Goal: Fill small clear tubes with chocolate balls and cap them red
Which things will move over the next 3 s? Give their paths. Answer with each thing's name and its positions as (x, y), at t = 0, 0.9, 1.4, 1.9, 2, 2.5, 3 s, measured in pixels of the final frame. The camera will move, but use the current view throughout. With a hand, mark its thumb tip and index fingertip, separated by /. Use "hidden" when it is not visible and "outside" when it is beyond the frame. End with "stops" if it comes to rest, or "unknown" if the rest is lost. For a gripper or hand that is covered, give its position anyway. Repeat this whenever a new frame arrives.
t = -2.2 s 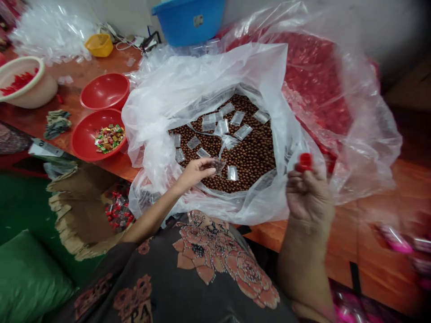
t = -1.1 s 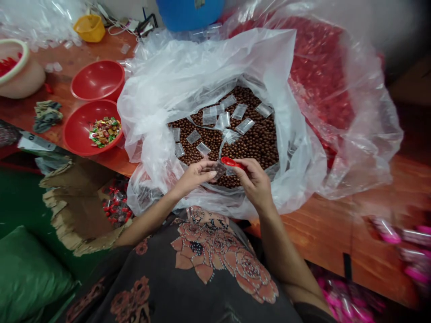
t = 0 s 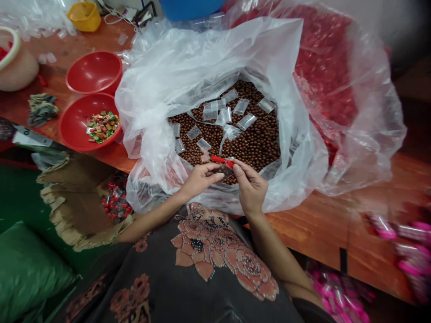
small clear plastic tube: (226, 170) (227, 172) (225, 173) (217, 180) (214, 179) (214, 175) (211, 178)
red plastic cap: (224, 161) (227, 162) (225, 163) (217, 168) (217, 169) (217, 164) (214, 168)
left hand: (226, 177)/(228, 168) (227, 178)/(232, 166) (225, 175)/(226, 168) (212, 147)/(228, 157) (220, 156)/(231, 163) (216, 160)/(233, 168) (213, 158)/(225, 161)
right hand: (235, 169)/(234, 160) (238, 171)/(238, 161) (219, 181)/(228, 159) (214, 187)/(221, 164) (214, 185)/(223, 164) (211, 184)/(218, 159) (209, 186)/(221, 157)

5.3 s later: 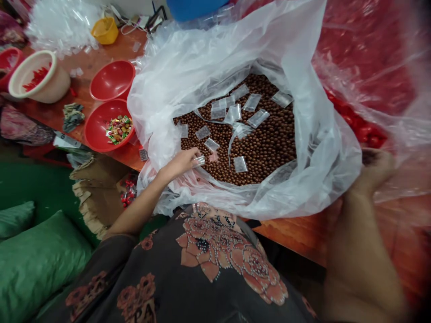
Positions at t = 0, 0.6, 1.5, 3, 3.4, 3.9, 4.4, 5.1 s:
small clear plastic tube: (199, 161) (223, 170) (230, 173) (235, 172) (232, 172) (235, 175) (231, 177) (222, 187)
red plastic cap: hidden (412, 176) (276, 177) (245, 161) (233, 163) (234, 165) (230, 167) (223, 175)
left hand: (199, 162)/(203, 157) (222, 169)/(225, 168) (224, 177)/(227, 171) (230, 179)/(236, 168) (231, 178)/(234, 168) (234, 182)/(236, 170) (232, 184)/(233, 171) (226, 174)/(236, 174)
right hand: (354, 157)/(359, 153) (371, 184)/(388, 176) (262, 180)/(272, 171) (244, 171)/(244, 158) (228, 181)/(240, 155) (245, 173)/(239, 162) (225, 187)/(234, 165) (219, 193)/(229, 168)

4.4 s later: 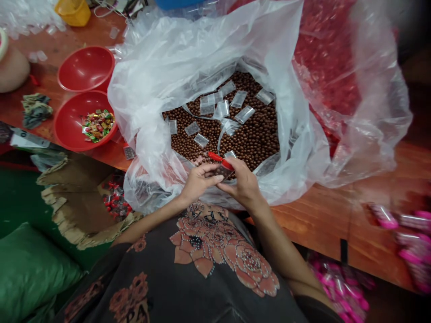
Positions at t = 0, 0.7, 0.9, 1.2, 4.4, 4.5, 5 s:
small clear plastic tube: (223, 171) (215, 182) (216, 180) (211, 180) (121, 152) stops
red plastic cap: (222, 161) (215, 170) (214, 167) (213, 168) (121, 144) stops
small clear plastic tube: (201, 140) (201, 140) (201, 140) (201, 140) (211, 152) (208, 151) (212, 149)
red plastic cap: hidden hidden hidden hidden hidden (344, 135) (308, 144)
left hand: (225, 178)/(224, 166) (218, 169)/(227, 169) (209, 154)/(231, 164) (211, 158)/(226, 163) (211, 160)/(215, 150) (208, 158)/(212, 151) (211, 151)/(215, 144)
right hand: (217, 182)/(225, 160) (212, 188)/(222, 162) (213, 185)/(227, 156) (210, 188)/(229, 159) (314, 137)/(317, 129) (327, 138)/(357, 124) (293, 148)/(300, 141)

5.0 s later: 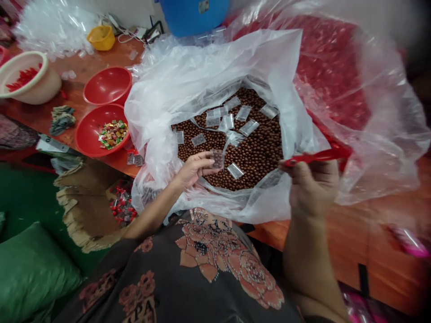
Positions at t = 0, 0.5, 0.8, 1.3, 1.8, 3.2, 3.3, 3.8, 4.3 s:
small clear plastic tube: (217, 160) (223, 168) (224, 173) (223, 173) (221, 175) (221, 181) (221, 182) (221, 186) (218, 185)
red plastic cap: (311, 159) (249, 151) (227, 157) (223, 161) (222, 161) (222, 167) stops
left hand: (215, 161)/(219, 155) (223, 171)/(228, 163) (223, 177)/(230, 169) (224, 177)/(229, 168) (220, 178)/(227, 168) (219, 160)/(231, 173) (218, 160)/(232, 176) (216, 162)/(228, 185) (211, 156)/(234, 180)
right hand: (296, 162)/(304, 155) (245, 157)/(244, 149) (233, 159)/(229, 157) (234, 163)/(228, 157) (232, 164)/(226, 161) (215, 186)/(222, 166) (214, 187)/(221, 166) (211, 195)/(216, 173) (223, 181)/(216, 174)

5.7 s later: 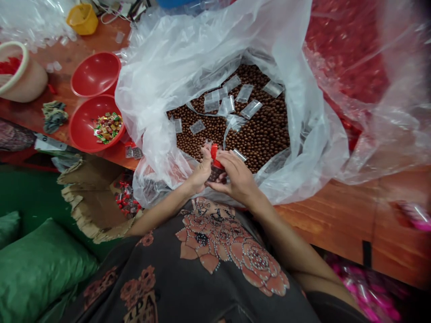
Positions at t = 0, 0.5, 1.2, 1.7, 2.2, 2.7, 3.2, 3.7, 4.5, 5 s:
small clear plastic tube: (216, 173) (217, 169) (217, 172) (220, 176) (210, 167) (211, 167) (221, 172) (217, 162) (222, 170) (219, 172)
red plastic cap: (216, 157) (216, 153) (218, 155) (222, 160) (211, 153) (213, 152) (221, 157) (218, 148) (223, 154) (221, 159)
left hand: (205, 144)/(231, 157) (210, 142)/(231, 144) (211, 144)/(234, 149) (213, 147)/(236, 161) (201, 142)/(227, 151) (205, 143)/(228, 151) (216, 147)/(234, 153) (210, 135)/(237, 141) (220, 147)/(234, 143) (220, 149)/(230, 154)
right hand: (209, 183)/(214, 157) (214, 180)/(217, 156) (224, 170)/(216, 155) (214, 188)/(216, 164) (237, 164)/(235, 147) (249, 148)/(248, 142) (228, 160)/(224, 158) (225, 170)/(226, 146) (215, 180)/(228, 144) (215, 180)/(221, 150)

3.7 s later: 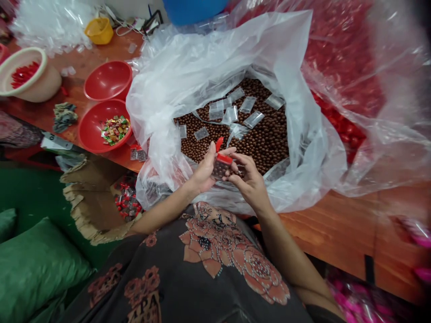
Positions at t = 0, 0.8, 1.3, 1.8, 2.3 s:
small clear plastic tube: (221, 168) (225, 175) (222, 177) (218, 184) (215, 177)
red plastic cap: (222, 154) (227, 160) (224, 165) (219, 173) (217, 167)
left hand: (214, 142)/(240, 149) (224, 153)/(237, 150) (224, 155)/(233, 160) (217, 163)/(228, 158) (209, 157)/(223, 158)
right hand: (228, 175)/(230, 153) (218, 185)/(232, 151) (218, 185)/(225, 156) (213, 193)/(218, 170) (211, 187)/(216, 163)

